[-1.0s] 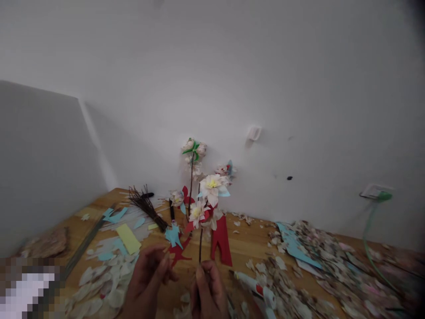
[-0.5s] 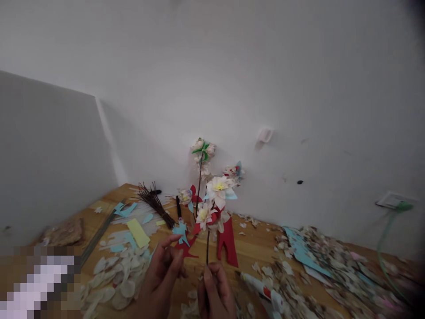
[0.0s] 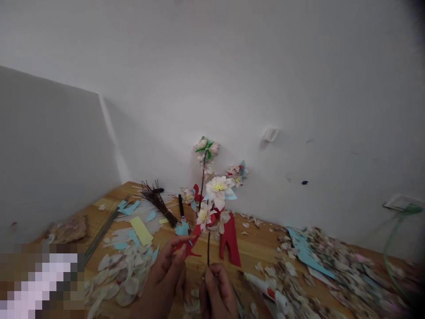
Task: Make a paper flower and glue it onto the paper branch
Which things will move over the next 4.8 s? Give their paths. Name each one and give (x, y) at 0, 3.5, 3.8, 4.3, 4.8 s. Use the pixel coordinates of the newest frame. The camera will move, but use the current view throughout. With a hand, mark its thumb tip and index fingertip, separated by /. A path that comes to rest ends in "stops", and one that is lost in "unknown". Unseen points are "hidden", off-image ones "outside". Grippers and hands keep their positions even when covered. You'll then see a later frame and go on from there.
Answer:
paper flower branch with two white blossoms: (211, 218) (215, 219) (217, 218) (219, 208) (217, 219)
left hand: (185, 247)/(189, 239) (140, 218)/(143, 215) (142, 220)/(144, 214) (144, 220)/(144, 209) (151, 221)/(148, 212)
right hand: (207, 270)/(204, 280) (238, 268)/(239, 268) (218, 255)/(218, 255) (214, 244)/(216, 247) (218, 265)/(217, 265)

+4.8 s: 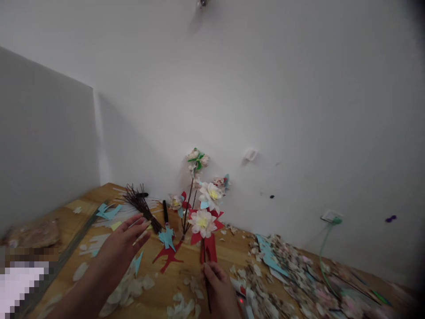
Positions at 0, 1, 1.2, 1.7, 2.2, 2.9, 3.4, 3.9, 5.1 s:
paper flower branch with two white blossoms: (205, 225) (201, 233) (201, 235) (209, 228) (203, 224) (184, 243) (177, 245) hidden (213, 189)
left hand: (146, 225)/(143, 216) (143, 222)/(152, 213) (144, 225)/(151, 215) (148, 228)/(152, 219) (153, 229)/(154, 220) (160, 249)/(165, 219) (158, 253)/(175, 223) (158, 251)/(165, 216) (154, 239)/(155, 216)

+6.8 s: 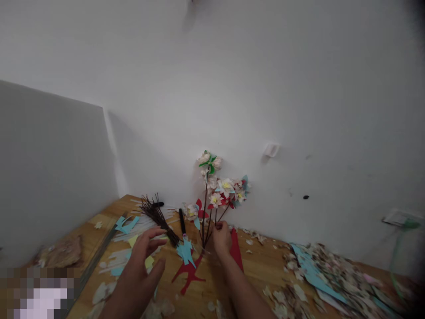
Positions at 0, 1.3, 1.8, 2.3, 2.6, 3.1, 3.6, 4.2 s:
left hand: (165, 254)/(163, 233) (211, 315)/(211, 291) unknown
right hand: (214, 222)/(216, 222) (240, 300)/(236, 298) outside outside outside outside (147, 262)/(152, 256) (146, 254)/(151, 246)

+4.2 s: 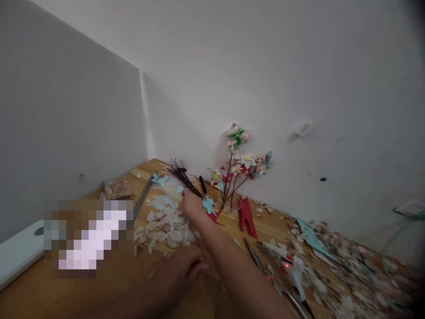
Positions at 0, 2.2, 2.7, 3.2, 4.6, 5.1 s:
yellow paper strip: hidden hidden hidden (216, 285) hidden (212, 299)
smartphone with lit screen: (92, 239) (94, 241) (97, 239) (107, 238) hidden (107, 236)
left hand: (203, 263)/(201, 272) (93, 262)/(95, 230) (95, 263)/(94, 231) (151, 262)/(151, 235) unknown

